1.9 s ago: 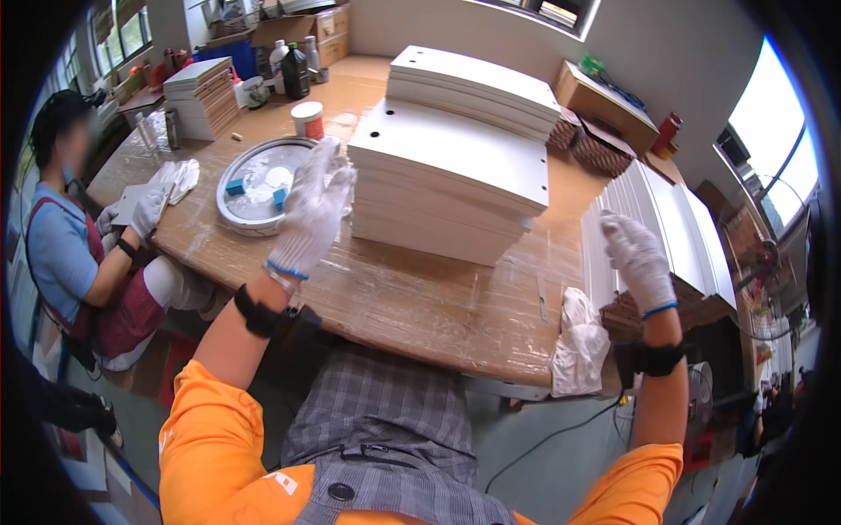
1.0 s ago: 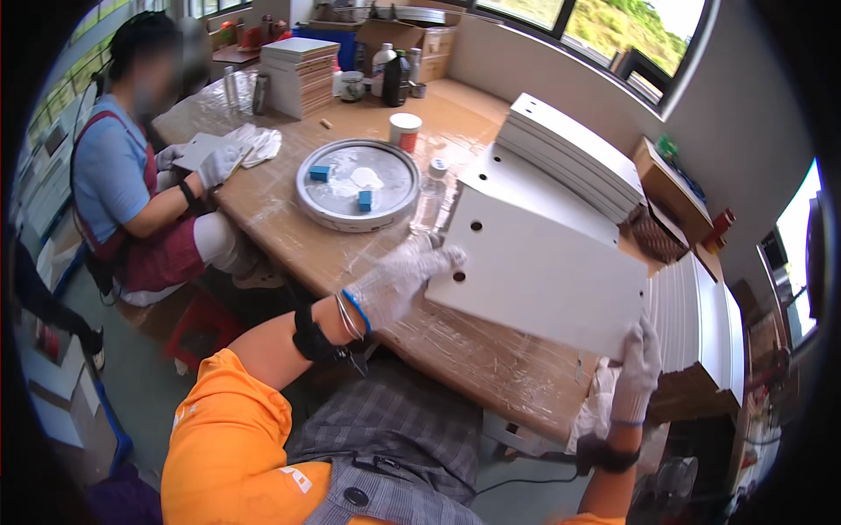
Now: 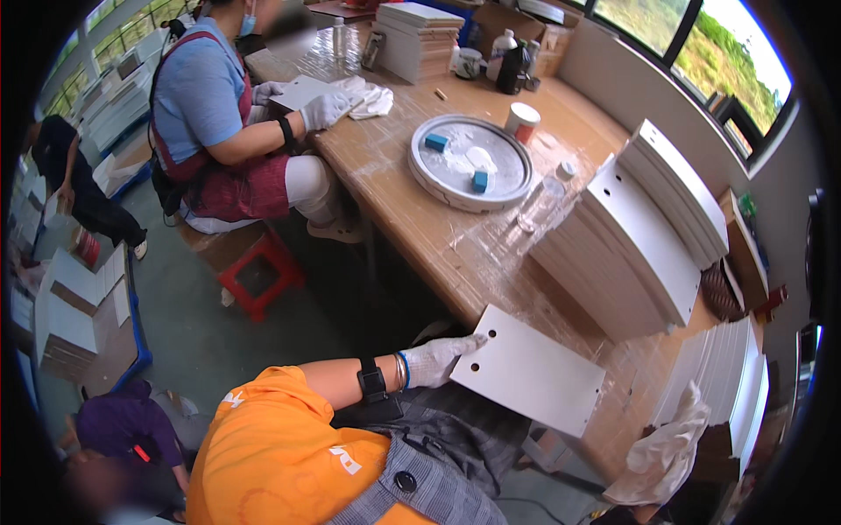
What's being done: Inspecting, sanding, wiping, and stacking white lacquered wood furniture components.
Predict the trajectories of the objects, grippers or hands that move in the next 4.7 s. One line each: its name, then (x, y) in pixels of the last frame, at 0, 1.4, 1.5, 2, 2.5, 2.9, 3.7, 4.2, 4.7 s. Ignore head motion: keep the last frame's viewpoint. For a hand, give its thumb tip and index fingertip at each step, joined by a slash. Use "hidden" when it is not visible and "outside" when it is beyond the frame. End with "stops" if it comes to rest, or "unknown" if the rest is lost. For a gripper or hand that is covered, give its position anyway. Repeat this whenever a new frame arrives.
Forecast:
crumpled white cloth: (661, 453) (613, 408) (626, 425) (634, 428) stops
thin metal scraper blade: (631, 386) (631, 386) (631, 386) hidden hidden hidden (589, 330) stops
left hand: (480, 339)/(491, 347) (459, 350)/(473, 350) (457, 350)/(470, 351) (458, 363)/(470, 358) (496, 364)/(502, 367) (490, 381)/(499, 380) (469, 394)/(476, 387) stops
right hand: (694, 418)/(691, 396) (608, 408)/(628, 383) (634, 415)/(651, 394) (627, 378)/(630, 385) (510, 220)/(514, 217) (532, 232)/(533, 225) (587, 341)/(600, 322) (581, 345)/(592, 324) (582, 346)/(592, 324)

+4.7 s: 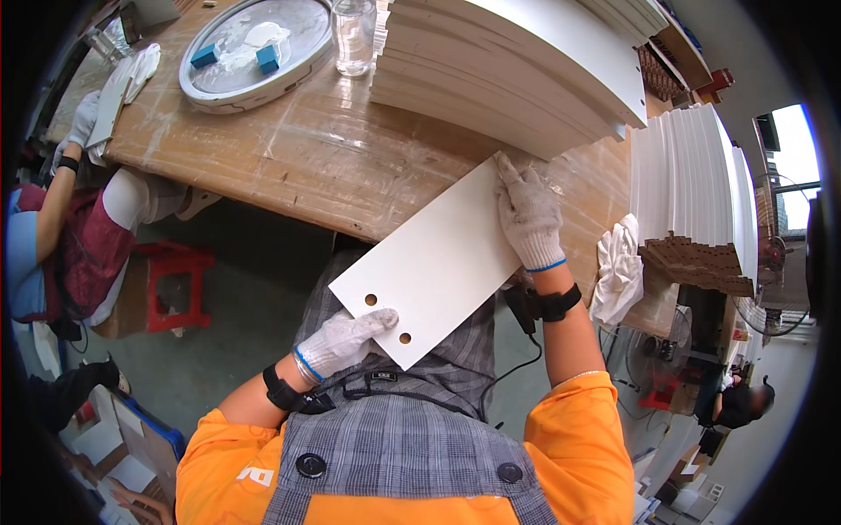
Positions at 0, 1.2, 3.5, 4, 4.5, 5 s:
white wood panel with drilled holes: (431, 260) (441, 256) (463, 259) (416, 270) (421, 278) (422, 282)
thin metal scraper blade: (499, 163) (412, 210) (642, 224) (526, 200) (395, 210) (483, 189)
left hand: (390, 318)/(399, 299) (390, 321)/(404, 290) (363, 315)/(365, 284) (349, 308)/(299, 256) (342, 341)/(366, 291) (348, 336)/(376, 283)
right hand: (508, 188)/(509, 155) (427, 254)/(415, 211) (632, 237)/(631, 230) (525, 232)/(535, 211) (434, 248)/(421, 219) (464, 219)/(485, 189)

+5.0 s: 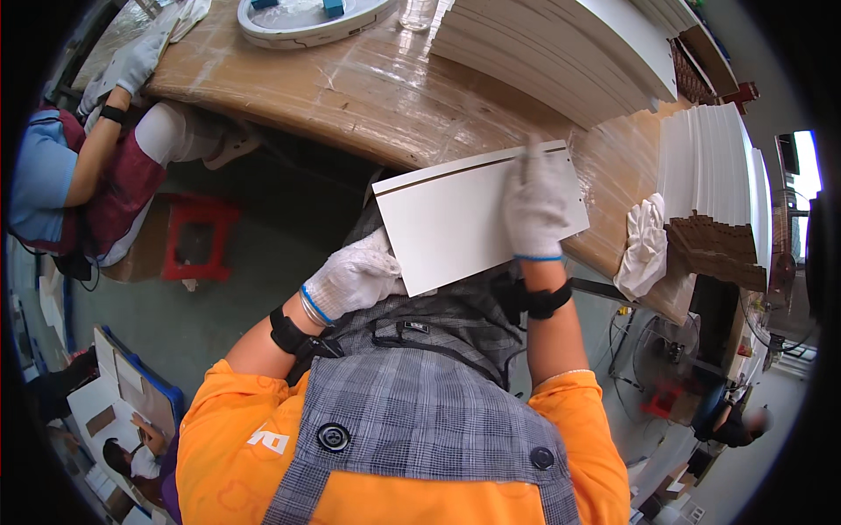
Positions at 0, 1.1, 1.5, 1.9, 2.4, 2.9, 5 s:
white wood panel with drilled holes: (473, 217) (480, 202) (479, 206) (476, 204) (478, 203) (400, 193) (409, 230)
thin metal scraper blade: (531, 144) (400, 262) (465, 212) (498, 203) hidden hidden hidden
blue sanding block: (334, 7) (334, 7) (334, 7) (334, 7) (334, 7) (334, 7) (494, 107)
left hand: (395, 262)/(425, 217) (336, 189)/(424, 198) (336, 187)/(416, 195) (337, 188)/(411, 198) (397, 223)/(411, 217) (350, 245)/(365, 232) (314, 260)/(328, 240)
right hand: (512, 169)/(535, 142) (441, 279)/(409, 256) (485, 254)/(476, 219) (518, 234)/(523, 204) (613, 191)/(630, 178) (368, 18)/(394, 15) (507, 125)/(499, 88)

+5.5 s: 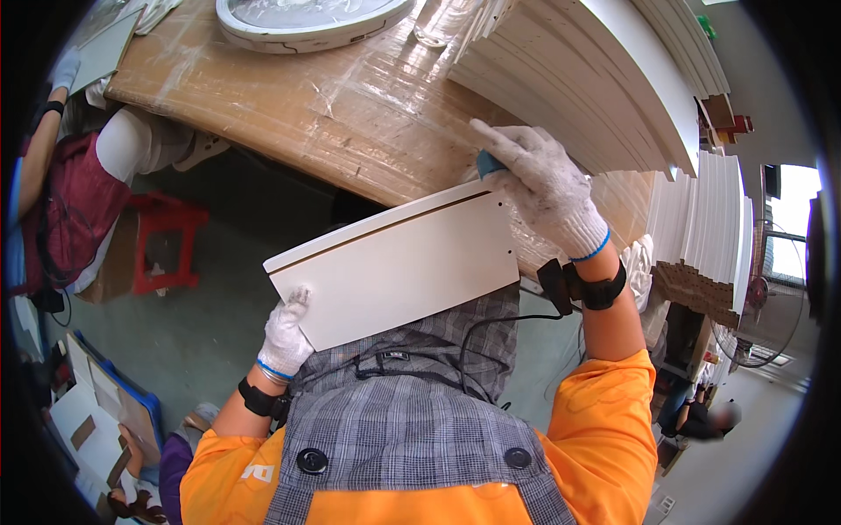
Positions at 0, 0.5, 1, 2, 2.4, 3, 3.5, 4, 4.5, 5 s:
white wood panel with drilled holes: (398, 265) (397, 269) (393, 273) (398, 263) (386, 231) (378, 216) (379, 217) (396, 213) (391, 231) (367, 245)
blue sanding block: (490, 164) (460, 178) (414, 195) (512, 153) (559, 183) (531, 192) (512, 161) (532, 170) (549, 224) (533, 246)
left hand: (300, 300)/(311, 274) (303, 294)/(317, 273) (305, 290)/(322, 273) (298, 290)/(314, 272) (283, 280)/(313, 262) (285, 279)/(314, 260) (299, 275)/(323, 260) (324, 275)/(334, 260) (309, 278)/(326, 264) (270, 278)/(307, 241)
right hand: (505, 172)/(481, 129) (477, 186)/(449, 138) (432, 200)/(399, 155) (513, 166)/(507, 122) (552, 189)/(567, 157) (529, 199)/(546, 167) (517, 177)/(519, 132) (532, 178)/(529, 139) (561, 218)/(551, 190) (557, 238)/(530, 217)

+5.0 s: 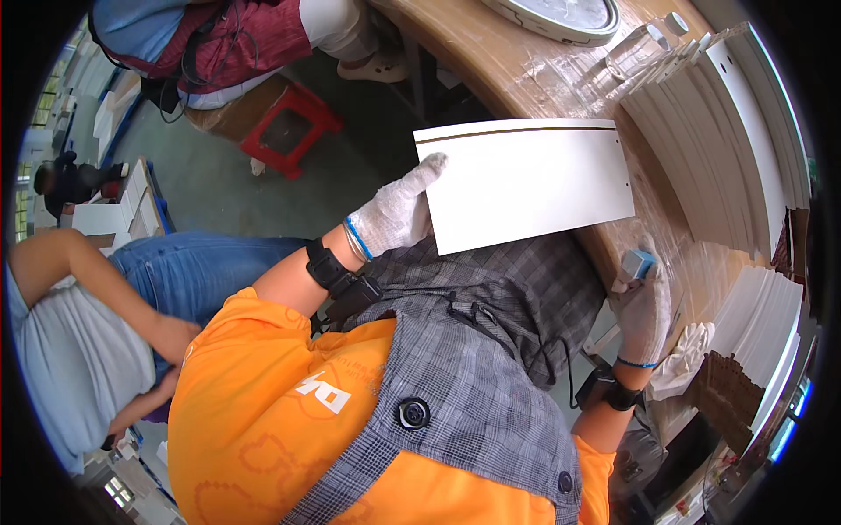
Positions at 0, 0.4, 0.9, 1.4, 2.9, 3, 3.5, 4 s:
white wood panel with drilled holes: (528, 181) (544, 172) (543, 219) (530, 215) (542, 213) (535, 211) (544, 216) (548, 214)
blue sanding block: (637, 264) (655, 280) (627, 274) (693, 258) (659, 264) (660, 262) (670, 271) (659, 264)
left hand: (441, 158)/(475, 158) (468, 207)/(479, 172) (450, 217)/(479, 191) (433, 222)/(444, 190) (441, 236)/(454, 228) (433, 234)/(448, 225) (443, 236)/(457, 222) (450, 239)/(463, 229)
right hand: (659, 264)/(641, 243) (668, 278)/(657, 253) (662, 281)/(620, 236) (703, 271)/(694, 249) (653, 268)/(679, 252) (650, 266)/(677, 250) (666, 276)/(690, 261) (657, 268)/(679, 251)

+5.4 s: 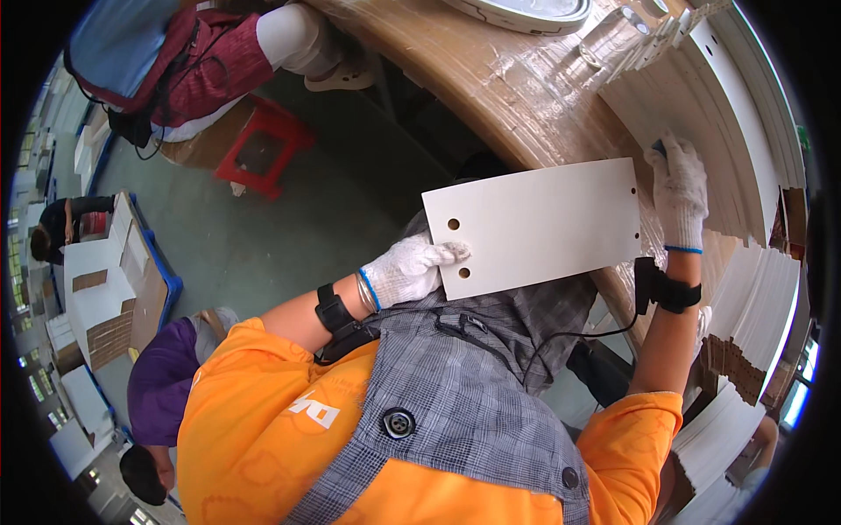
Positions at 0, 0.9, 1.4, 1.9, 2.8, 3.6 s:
white wood panel with drilled holes: (536, 226) (525, 193) (546, 177) (551, 167) (556, 172) (558, 178)
blue sanding block: (660, 150) (645, 221) (619, 275) (518, 304) (531, 304) (561, 306)
left hand: (460, 253)/(473, 230) (452, 187)/(475, 163) (482, 175)/(496, 154) (514, 182)/(525, 155) (516, 217)/(534, 182) (514, 194)/(530, 175)
right hand: (653, 154)/(661, 134) (675, 225)/(627, 176) (618, 325)/(633, 220) (489, 347)/(525, 264) (492, 342)/(542, 264) (526, 328)/(594, 268)

